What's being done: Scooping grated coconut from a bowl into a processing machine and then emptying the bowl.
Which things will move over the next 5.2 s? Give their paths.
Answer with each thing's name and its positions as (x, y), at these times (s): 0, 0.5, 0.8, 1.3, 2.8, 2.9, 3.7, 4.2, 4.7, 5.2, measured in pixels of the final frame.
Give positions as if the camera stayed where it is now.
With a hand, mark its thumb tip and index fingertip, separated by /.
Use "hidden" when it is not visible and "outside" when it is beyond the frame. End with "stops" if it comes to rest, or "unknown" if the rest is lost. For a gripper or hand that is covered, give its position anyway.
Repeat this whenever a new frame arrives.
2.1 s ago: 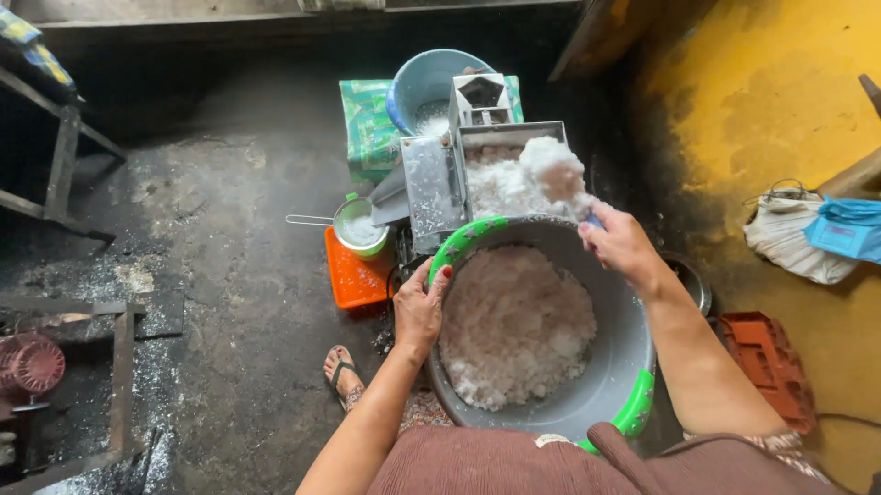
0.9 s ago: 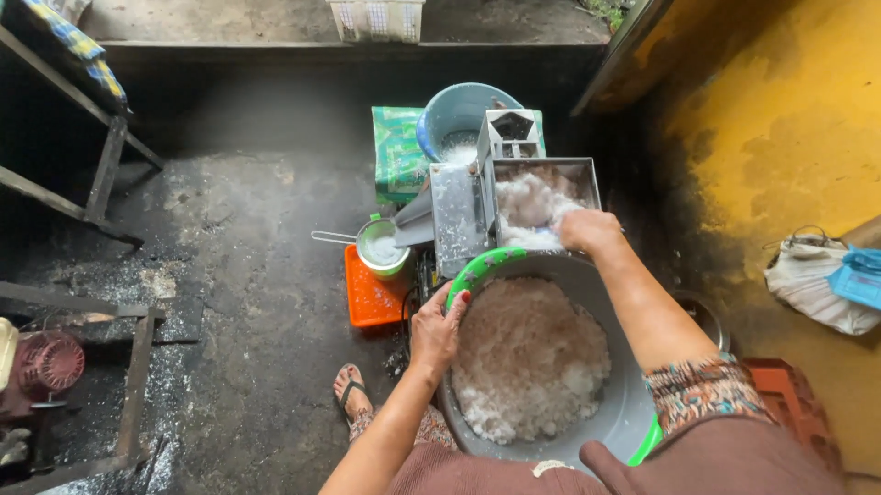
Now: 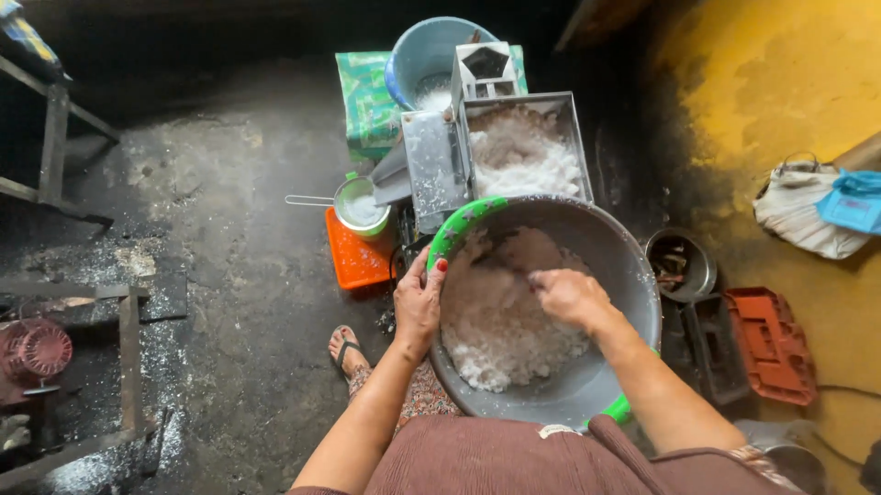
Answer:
blue plastic rice spoon: (520, 274) (501, 302) (568, 281) (543, 336) (519, 364) (525, 359) (561, 141) (530, 289) (540, 329) (586, 180)
left hand: (442, 256)/(433, 241) (435, 266)/(424, 252) (435, 266)/(424, 252) (431, 266)/(419, 252) (434, 267)/(422, 251) (433, 266)/(421, 251) (436, 263)/(426, 250) (436, 263)/(425, 251) (427, 266)/(417, 254) (440, 261)/(429, 249)
right hand: (545, 286)/(535, 279) (535, 313)/(521, 305) (584, 305)/(574, 302) (550, 342)/(545, 349) (531, 375)/(539, 379) (536, 368)/(540, 373) (575, 197)/(575, 152) (552, 303)/(541, 299) (557, 340)/(542, 331) (590, 205)/(586, 175)

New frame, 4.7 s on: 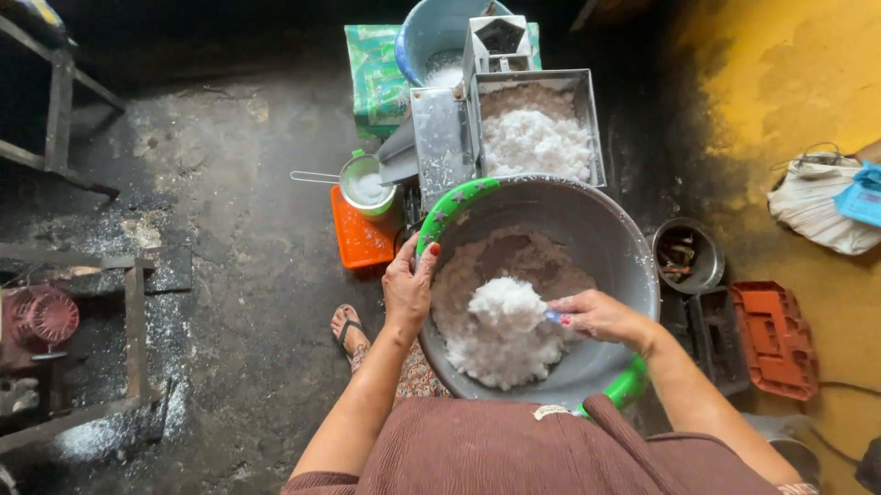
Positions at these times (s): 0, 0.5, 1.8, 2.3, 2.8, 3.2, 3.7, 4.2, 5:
blue plastic rice spoon: (545, 313) (600, 163) (538, 299) (601, 160) (572, 213) (514, 326) (604, 153) (558, 117) (545, 138)
left hand: (434, 245)/(424, 233) (447, 240)/(436, 228) (449, 239)/(438, 225) (449, 238)/(438, 225) (436, 239)/(427, 227) (439, 243)/(430, 228) (442, 241)/(435, 234) (438, 248)/(423, 229) (462, 227)/(472, 178)
right hand: (561, 325)/(546, 316) (603, 189)/(600, 157) (541, 314)/(533, 304) (597, 189)/(596, 154) (605, 225)/(605, 228) (533, 333)/(521, 331) (620, 178)/(606, 152) (582, 119)/(585, 129) (565, 136)/(565, 144)

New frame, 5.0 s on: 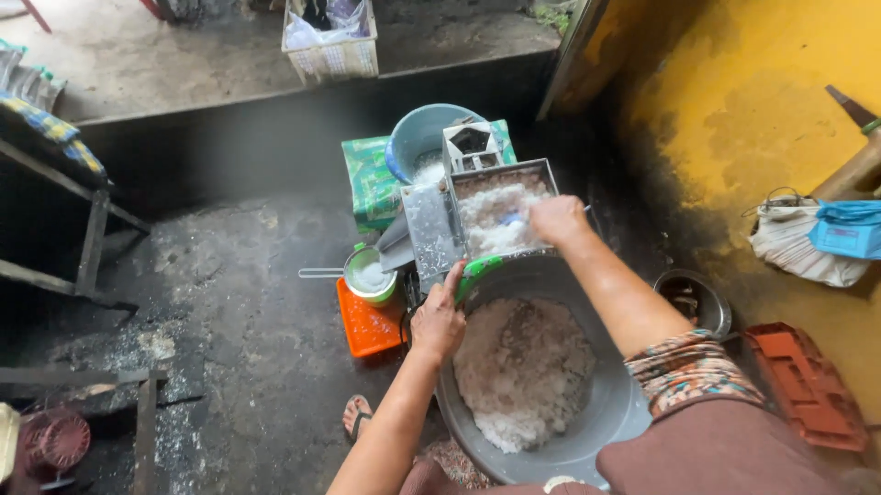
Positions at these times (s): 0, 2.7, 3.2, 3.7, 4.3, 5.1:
gray plastic basin with green handles: (545, 374) hidden hidden hidden (541, 344) (545, 355)
blue plastic rice spoon: (523, 216) hidden hidden hidden (584, 294) (602, 314)

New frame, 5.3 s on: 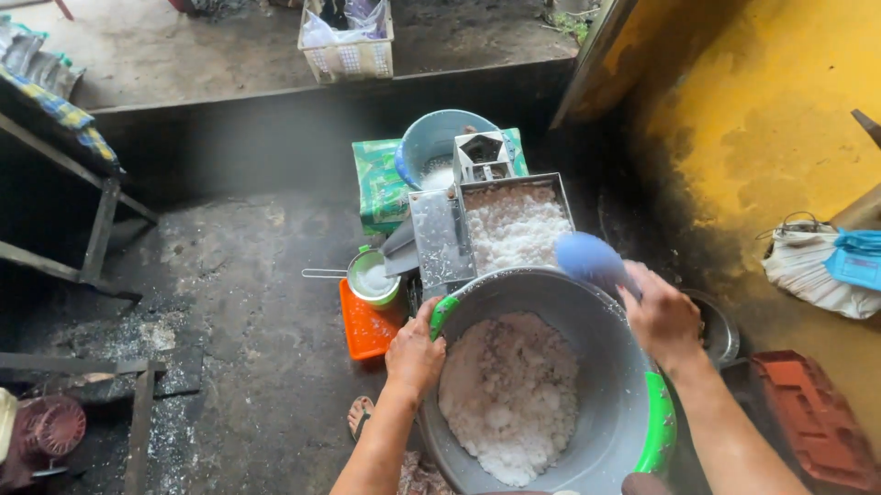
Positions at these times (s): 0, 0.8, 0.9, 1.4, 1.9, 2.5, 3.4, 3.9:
blue plastic rice spoon: (610, 272) (537, 230) (541, 225) (534, 229) (534, 225) (542, 206) stops
left hand: (441, 342)/(440, 299) (431, 350)/(426, 313) stops
right hand: (622, 293)/(624, 266) (551, 228)/(552, 236) (565, 225)/(566, 233) (554, 229)/(553, 240) (555, 228)/(561, 234) (556, 211)/(563, 222) stops

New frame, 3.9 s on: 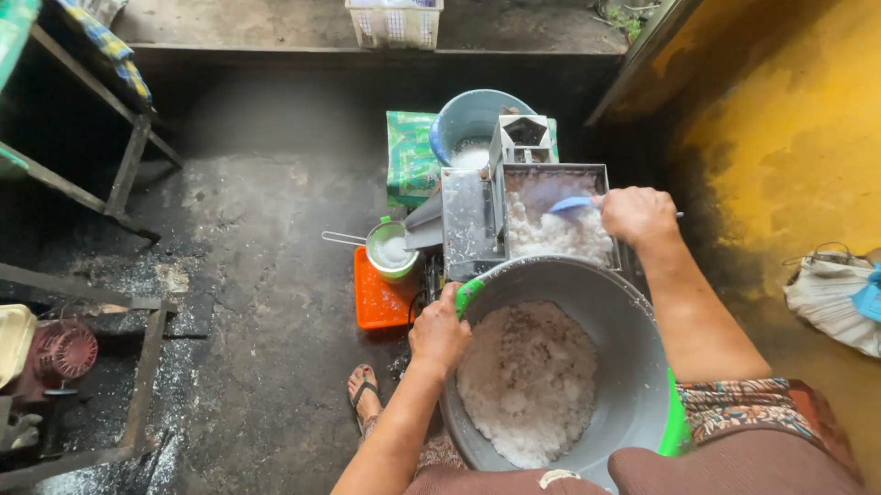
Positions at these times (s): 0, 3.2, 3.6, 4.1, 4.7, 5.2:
gray plastic basin with green handles: (562, 374) outside outside outside (413, 423) outside
blue plastic rice spoon: (586, 202) outside outside (436, 450) (464, 320) (361, 408)
left hand: (461, 323)/(462, 290) outside outside outside outside outside
right hand: (601, 211)/(604, 220) outside outside (447, 468)/(461, 456) (471, 346)/(463, 343) (384, 417)/(376, 404)

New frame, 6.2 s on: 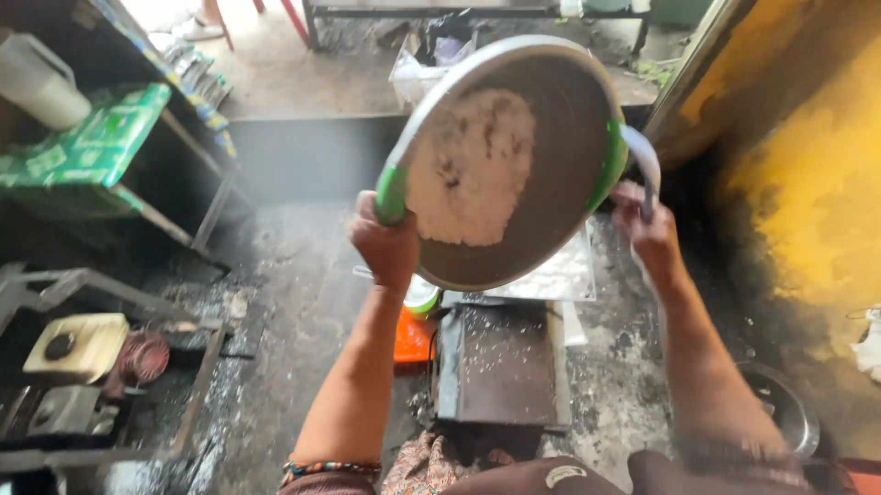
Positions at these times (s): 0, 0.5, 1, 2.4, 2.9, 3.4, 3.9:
gray plastic basin with green handles: (501, 162) (518, 156) (539, 173) (561, 176) (293, 240) (226, 435) (92, 326)
blue plastic rice spoon: (647, 168) (575, 214) (531, 223) hidden (552, 263) (552, 255) (440, 259)
left hand: (403, 215)/(387, 212) (426, 195)/(410, 186) (457, 225)/(441, 209) (463, 238)/(467, 249) (263, 328)/(238, 317) outside (34, 424)/(17, 421)
right hand: (626, 205)/(614, 193) (586, 245)/(580, 227) (559, 236)/(555, 242) (584, 243)/(599, 245) (555, 268)/(556, 268) (561, 281)/(576, 275) (454, 277)/(446, 281)

